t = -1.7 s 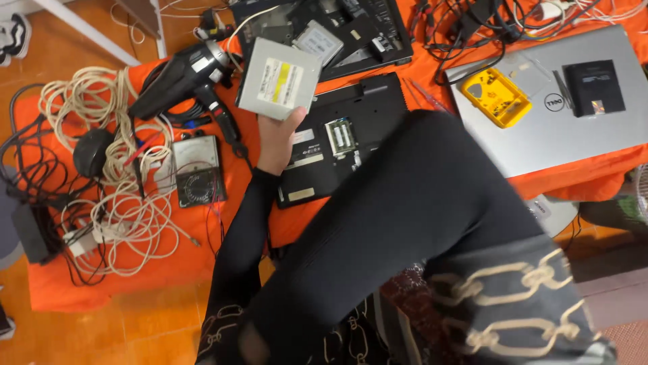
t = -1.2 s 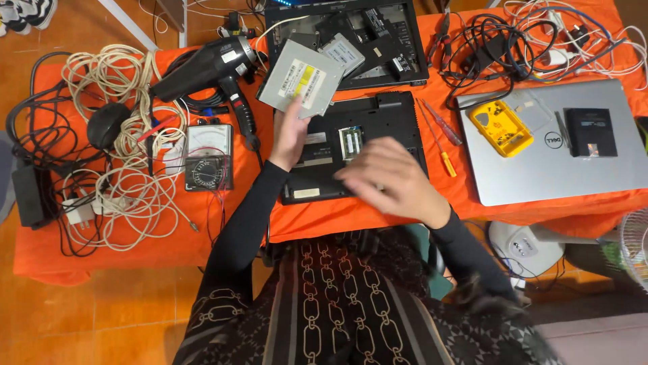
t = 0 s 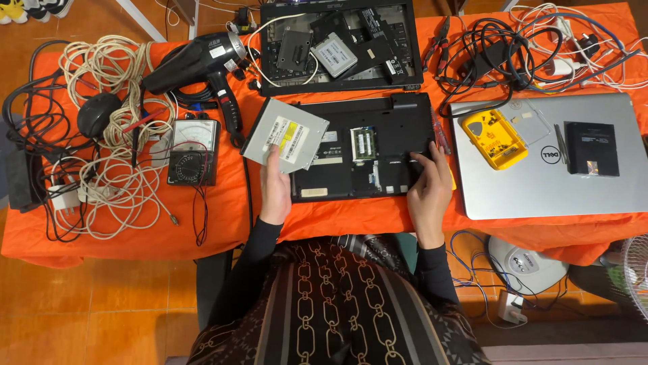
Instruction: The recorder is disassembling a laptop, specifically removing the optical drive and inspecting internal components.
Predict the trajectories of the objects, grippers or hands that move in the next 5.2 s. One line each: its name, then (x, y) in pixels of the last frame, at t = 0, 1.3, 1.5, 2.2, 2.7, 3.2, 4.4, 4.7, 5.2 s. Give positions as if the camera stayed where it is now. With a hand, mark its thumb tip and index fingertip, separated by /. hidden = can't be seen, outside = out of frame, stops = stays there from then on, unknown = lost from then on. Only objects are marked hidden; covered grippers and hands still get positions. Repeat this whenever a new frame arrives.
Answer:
silver optical drive with black bezel: (287, 137) (345, 178) (337, 180) (329, 193) (346, 209) (310, 191) (276, 162) stops
left hand: (272, 151)/(280, 136) (307, 199)/(330, 180) (305, 195)/(320, 180) (307, 202)/(309, 189) (338, 243)/(308, 174) (290, 200)/(282, 161) (258, 165)/(244, 141) (261, 165)/(246, 142) (260, 170)/(245, 153)
right hand: (425, 171)/(414, 156) (379, 194)/(371, 199) (370, 196)/(368, 201) (358, 199)/(360, 191) (377, 205)/(379, 199) (380, 196)/(378, 185) (436, 165)/(441, 148) stops

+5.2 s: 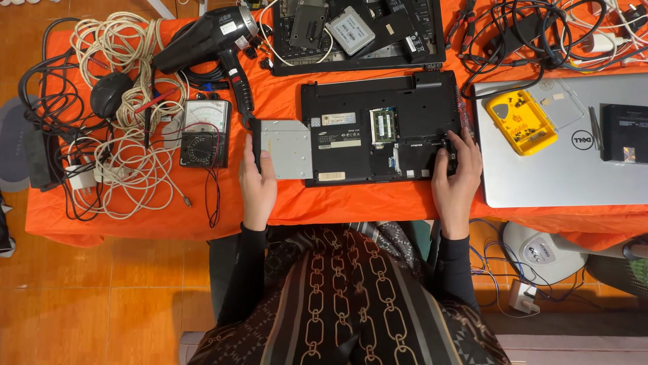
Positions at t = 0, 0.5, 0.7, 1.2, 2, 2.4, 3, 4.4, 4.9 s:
left hand: (265, 153)/(250, 136) (261, 153)/(246, 139) (266, 155)/(250, 138) (258, 153)/(240, 139) (264, 156)/(252, 140) (263, 155)/(249, 141) (258, 156)/(245, 141) (297, 180)/(251, 142) (299, 180)/(251, 144)

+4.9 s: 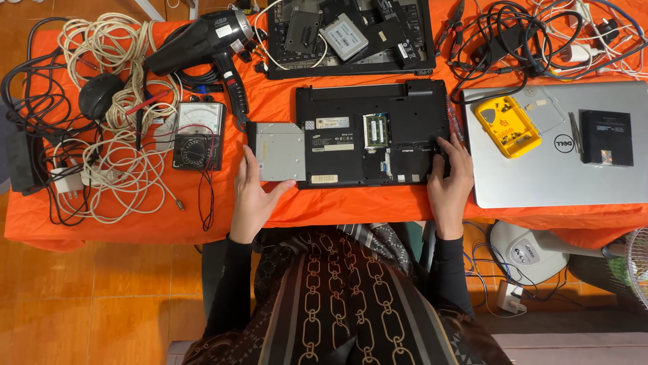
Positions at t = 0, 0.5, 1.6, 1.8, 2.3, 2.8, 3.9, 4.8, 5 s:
silver optical drive with black bezel: (277, 151) (278, 149) (288, 149) (291, 149) (294, 148) (298, 147) hidden hidden hidden
left hand: (294, 182)/(246, 145) (293, 178)/(244, 145) (296, 180)/(266, 148) (296, 180)/(271, 148) (295, 179)/(281, 149) (309, 177)/(292, 150) (334, 189)/(292, 154) stops

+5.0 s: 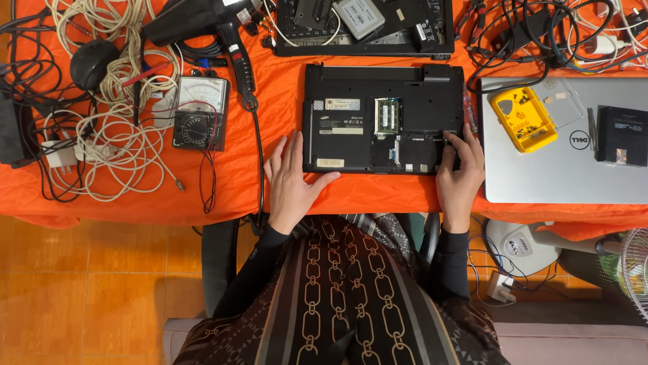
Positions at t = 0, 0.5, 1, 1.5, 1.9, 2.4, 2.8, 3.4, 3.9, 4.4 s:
left hand: (337, 176)/(297, 135) (337, 177)/(298, 136) (338, 176)/(299, 136) (348, 179)/(298, 127) (350, 181)/(303, 117) (350, 180)/(305, 112) (349, 178)/(306, 108) stops

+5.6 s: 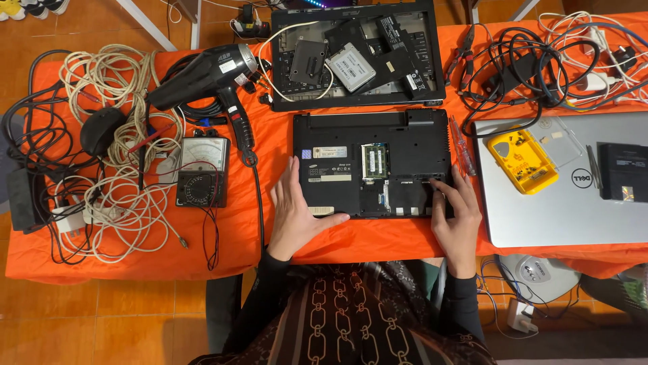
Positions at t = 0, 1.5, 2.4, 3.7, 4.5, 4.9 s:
left hand: (346, 218)/(292, 160) (336, 202)/(286, 160) (336, 201)/(290, 159) (344, 215)/(292, 157) stops

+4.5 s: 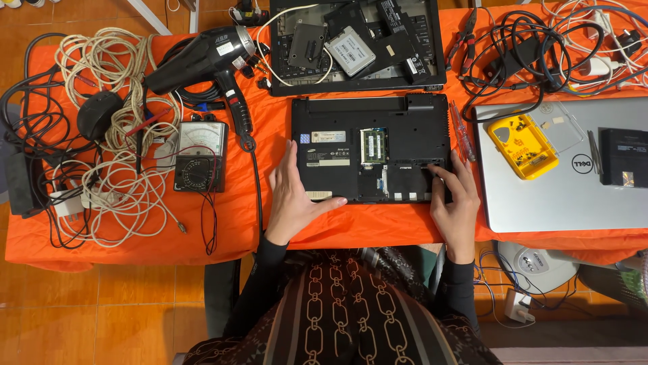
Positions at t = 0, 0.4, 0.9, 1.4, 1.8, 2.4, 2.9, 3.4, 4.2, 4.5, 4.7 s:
left hand: (343, 203)/(291, 144) (343, 203)/(287, 144) (342, 202)/(288, 144) (343, 202)/(289, 144) (343, 202)/(290, 145) (343, 203)/(290, 145) (343, 203)/(290, 146) (343, 203)/(290, 146) (348, 207)/(290, 157) (344, 205)/(288, 172) (345, 205)/(294, 174)

